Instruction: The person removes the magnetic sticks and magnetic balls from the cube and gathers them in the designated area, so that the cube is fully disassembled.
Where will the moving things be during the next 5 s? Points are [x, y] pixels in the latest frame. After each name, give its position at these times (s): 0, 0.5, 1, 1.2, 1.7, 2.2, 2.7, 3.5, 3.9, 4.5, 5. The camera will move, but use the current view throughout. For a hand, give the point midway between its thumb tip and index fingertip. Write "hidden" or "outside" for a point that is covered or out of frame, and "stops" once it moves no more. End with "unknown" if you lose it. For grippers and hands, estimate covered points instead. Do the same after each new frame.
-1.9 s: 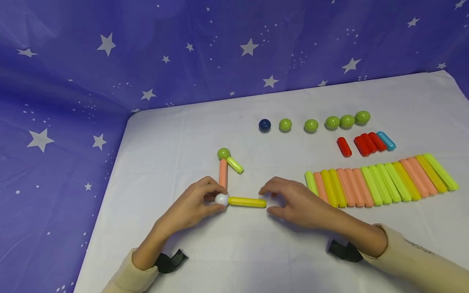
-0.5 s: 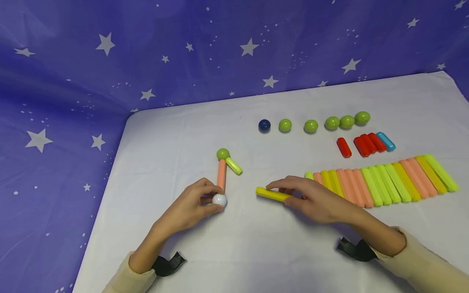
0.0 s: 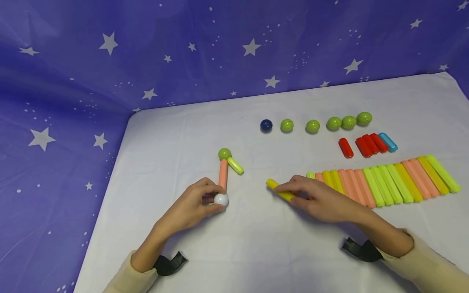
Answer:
long yellow magnetic stick: [282, 192] [290, 192] [296, 190] [298, 187] [298, 188] [298, 189] [303, 190] [301, 179] stops
short lime magnetic stick: [235, 166] [235, 166] [235, 166] [235, 166] [235, 166] [235, 166] [235, 166] [235, 166] [234, 164] [238, 164] [310, 149]
right hand: [283, 197] [288, 196] [288, 196] [291, 192] [290, 193] [293, 192] [290, 188] [236, 171] [230, 165] [234, 164] [306, 148]

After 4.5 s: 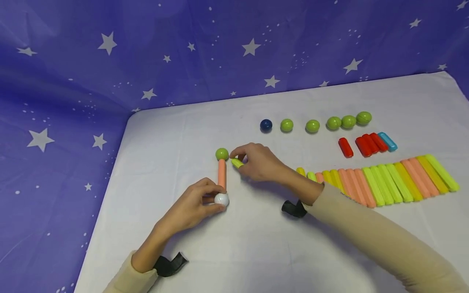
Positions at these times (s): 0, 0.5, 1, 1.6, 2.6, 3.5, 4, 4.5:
short lime magnetic stick: [238, 164] [310, 149] [328, 150] stops
white magnetic ball: [222, 199] [222, 200] [223, 202] [223, 202] [225, 206] [234, 209] [237, 206] [244, 206]
long salmon magnetic stick: [222, 175] [222, 175] [222, 175] [222, 175] [228, 180] [229, 185] [229, 185] [230, 190]
green magnetic ball: [222, 154] [222, 154] [222, 154] [222, 154] [230, 159] [225, 163] [220, 164] [213, 169]
left hand: [224, 203] [224, 203] [225, 204] [225, 205] [226, 209] [232, 199] stops
right hand: [234, 164] [306, 148] [325, 147] [328, 143] [295, 169] [286, 191] [285, 194] [277, 200]

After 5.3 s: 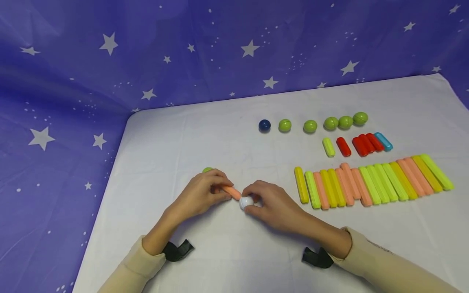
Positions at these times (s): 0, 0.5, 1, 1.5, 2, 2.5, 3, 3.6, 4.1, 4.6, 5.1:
white magnetic ball: [246, 203] [250, 200] [255, 197] [256, 194] [259, 191] [265, 196] [314, 147] [377, 108] [375, 115] stops
long salmon magnetic stick: [229, 190] [229, 189] [231, 189] [232, 191] [234, 192] [239, 196] stops
green magnetic ball: [208, 172] [208, 180] [210, 182] [208, 187] [209, 193] [214, 195] stops
left hand: [230, 193] [216, 186] [214, 185] [214, 190] [215, 195] [220, 197] stops
right hand: [243, 205] [247, 203] [251, 200] [251, 198] [254, 193] [260, 199] [311, 145] [378, 104] [379, 111] [379, 101] [264, 193]

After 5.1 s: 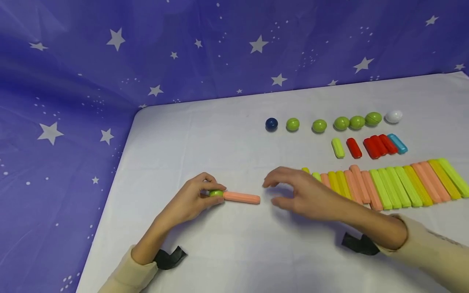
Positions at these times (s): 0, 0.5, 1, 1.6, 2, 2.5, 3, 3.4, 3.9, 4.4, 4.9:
long salmon magnetic stick: [242, 197] [240, 200] [246, 232] [236, 275] [233, 277] [247, 236] [289, 183] [292, 186] [295, 188] stops
green magnetic ball: [216, 194] [217, 194] [215, 194] [216, 193] [216, 194] [216, 194] [216, 194] [216, 194] [217, 194] [217, 194] [222, 177]
left hand: [224, 197] [224, 197] [222, 197] [223, 196] [223, 196] [222, 196] [223, 196] [223, 197] [222, 197] [223, 197] [225, 173]
right hand: [269, 194] [243, 204] [252, 201] [235, 259] [231, 279] [241, 240] [284, 187] [286, 190] [291, 198] [295, 196] [293, 191]

